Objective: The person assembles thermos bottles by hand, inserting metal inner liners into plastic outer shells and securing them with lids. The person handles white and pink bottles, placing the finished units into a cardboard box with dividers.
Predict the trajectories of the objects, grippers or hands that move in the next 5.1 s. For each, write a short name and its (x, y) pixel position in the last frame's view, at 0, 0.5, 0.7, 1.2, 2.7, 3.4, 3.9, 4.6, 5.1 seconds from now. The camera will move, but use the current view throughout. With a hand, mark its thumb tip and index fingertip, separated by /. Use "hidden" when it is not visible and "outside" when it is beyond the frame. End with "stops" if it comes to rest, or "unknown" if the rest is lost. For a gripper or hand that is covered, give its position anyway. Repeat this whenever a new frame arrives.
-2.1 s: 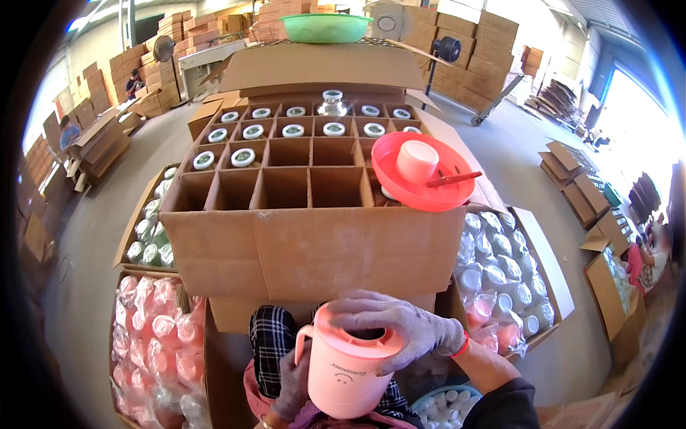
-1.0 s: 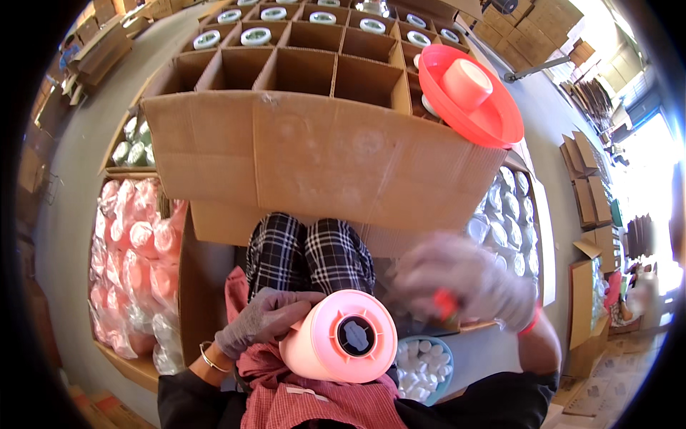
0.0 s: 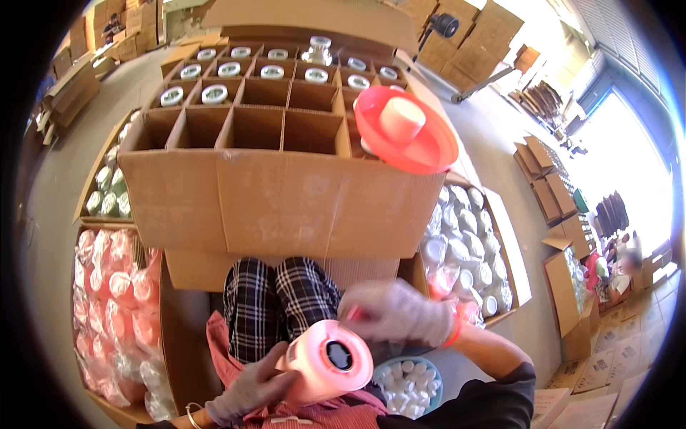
pink thermos body: (322, 363) (242, 288) (259, 266) (221, 286) (248, 310) (212, 302) (215, 285) (253, 280) (258, 332)
pink cup lid: (401, 119) (392, 115) (397, 106) (325, 351) (339, 367) (298, 377) (323, 317) (335, 302) (289, 251)
red two-pronged tool: (356, 314) (432, 155) stops
white stopper: hidden hidden hidden hidden (344, 316) (266, 310) hidden hidden hidden
left hand: (288, 375)/(287, 343) (236, 326)/(234, 336) (264, 321)/(265, 321) (238, 333)/(230, 317) (239, 340)/(237, 355) (202, 339)/(199, 353) (200, 322)/(201, 343) (231, 317)/(224, 323) (221, 319)/(222, 312)
right hand: (354, 317)/(357, 304) (401, 118)/(416, 114) (386, 108)/(404, 79) (321, 367)/(337, 325) (333, 332)/(347, 305) (303, 394)/(283, 372) (315, 338)/(324, 299) (322, 320)/(318, 311) (290, 241)/(280, 235)

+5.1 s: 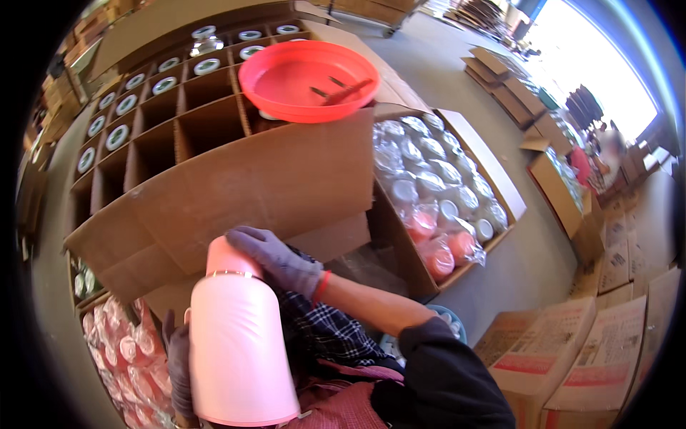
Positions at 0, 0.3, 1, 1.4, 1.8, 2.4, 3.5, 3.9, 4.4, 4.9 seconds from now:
pink thermos body: (240, 349) (280, 364) (281, 338) (290, 350) (283, 348) (295, 360) (295, 360) (295, 360) (287, 374) (310, 310)
pink cup lid: (233, 258) (240, 319) (252, 317) (250, 317) (258, 333) (258, 321) (258, 321) (258, 321) (254, 321) (249, 230)
clear plastic bag: hidden (466, 199) (466, 199) (466, 199) (464, 205) (448, 173) (226, 163) (215, 288) (266, 355) (281, 301)
left hand: (202, 348)/(200, 342) (234, 397)/(238, 382) (255, 331)/(240, 299) (214, 303)/(213, 285) (257, 317)/(258, 307) (243, 265)/(250, 253) (232, 264)/(191, 219) (228, 338)/(226, 323) (239, 391)/(239, 380) (301, 288)/(290, 277)
right hand: (230, 247)/(223, 243) (359, 248)/(351, 238) (459, 216)/(471, 219) (476, 194)/(474, 194) (467, 218)/(469, 217) (481, 178)/(456, 173) (259, 234)/(251, 229) (310, 285)/(307, 274) (366, 386)/(350, 383) (425, 270)/(424, 258)

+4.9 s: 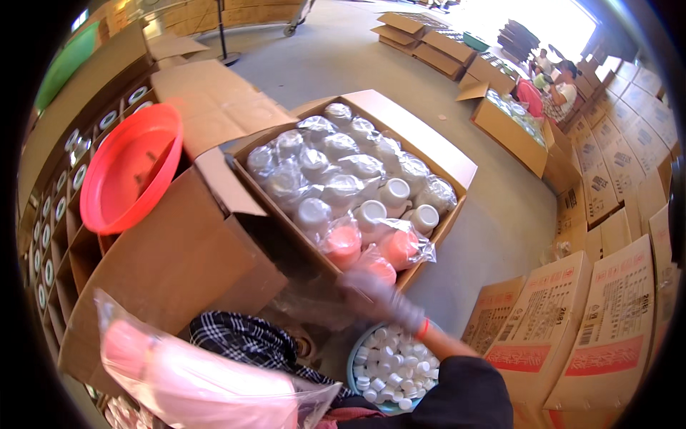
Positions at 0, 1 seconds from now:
pink thermos body: (220, 388) (328, 235)
pink cup lid: (126, 349) (256, 202)
clear plastic bag: (209, 375) (317, 236)
white thermos bottle: (371, 218) (399, 190)
left hand: (213, 365)/(204, 356) (303, 267)/(298, 273)
right hand: (349, 301)/(341, 289) (421, 204)/(421, 201)

